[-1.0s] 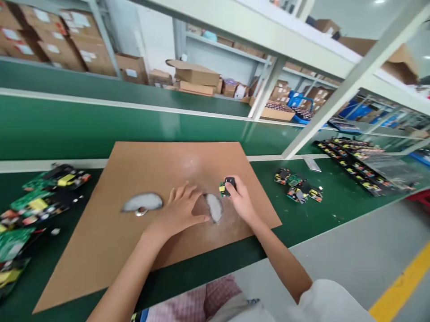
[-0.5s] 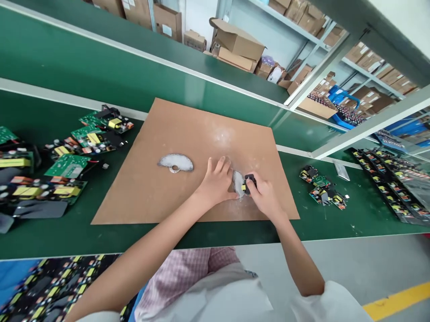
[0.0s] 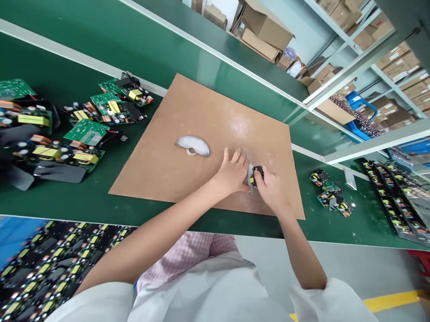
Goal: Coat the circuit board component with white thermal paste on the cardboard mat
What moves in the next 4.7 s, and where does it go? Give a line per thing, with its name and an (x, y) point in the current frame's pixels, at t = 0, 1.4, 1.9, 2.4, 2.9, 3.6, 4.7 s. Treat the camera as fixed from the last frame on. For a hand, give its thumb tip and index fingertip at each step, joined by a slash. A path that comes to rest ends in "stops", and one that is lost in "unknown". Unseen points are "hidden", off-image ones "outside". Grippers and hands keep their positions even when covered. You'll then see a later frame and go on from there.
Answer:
small green circuit board with yellow and black components: (257, 176) (255, 163) (258, 173) (258, 184) (258, 173) (257, 183) (259, 168)

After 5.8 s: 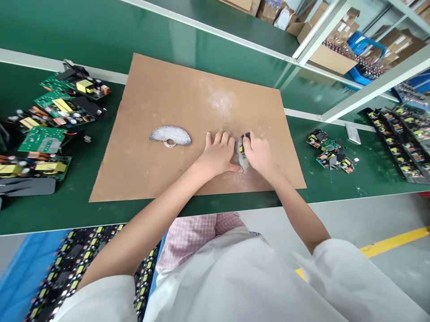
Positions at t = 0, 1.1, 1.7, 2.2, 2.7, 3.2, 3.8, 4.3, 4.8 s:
small green circuit board with yellow and black components: (245, 144) (247, 159) (243, 140) (242, 139) (245, 149) (244, 157) (240, 139) (243, 150) (246, 139)
right hand: (247, 141)/(244, 146) (247, 148)/(246, 151) (246, 138)/(245, 142) (246, 139)/(244, 141) (246, 143)/(244, 146) (245, 146)/(242, 149) (244, 138)/(242, 141) (245, 145)/(243, 146) (245, 128)/(243, 134)

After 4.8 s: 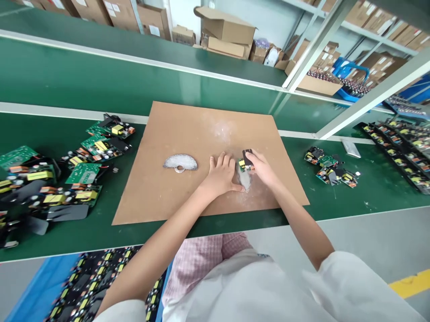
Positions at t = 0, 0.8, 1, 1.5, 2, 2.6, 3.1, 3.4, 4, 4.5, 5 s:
small green circuit board with yellow and black components: (246, 161) (248, 160) (246, 157) (247, 163) (252, 163) (249, 165) (246, 177) (242, 175) (242, 170) (240, 168) (245, 179)
left hand: (245, 190)/(238, 161) (254, 173)/(252, 151) (249, 169)/(249, 150) (245, 172)/(249, 156) (254, 174)/(253, 153) (248, 173)/(252, 155) (247, 192)/(238, 162) (246, 191)/(236, 162) unknown
right hand: (244, 152)/(243, 156) (255, 151)/(246, 139) (252, 155)/(247, 144) (247, 163)/(246, 151) (256, 157)/(246, 151) (254, 153)/(245, 155) (245, 167)/(245, 174) (242, 167)/(241, 171) (243, 162)/(242, 167) (241, 161)/(240, 166) (243, 166)/(241, 171)

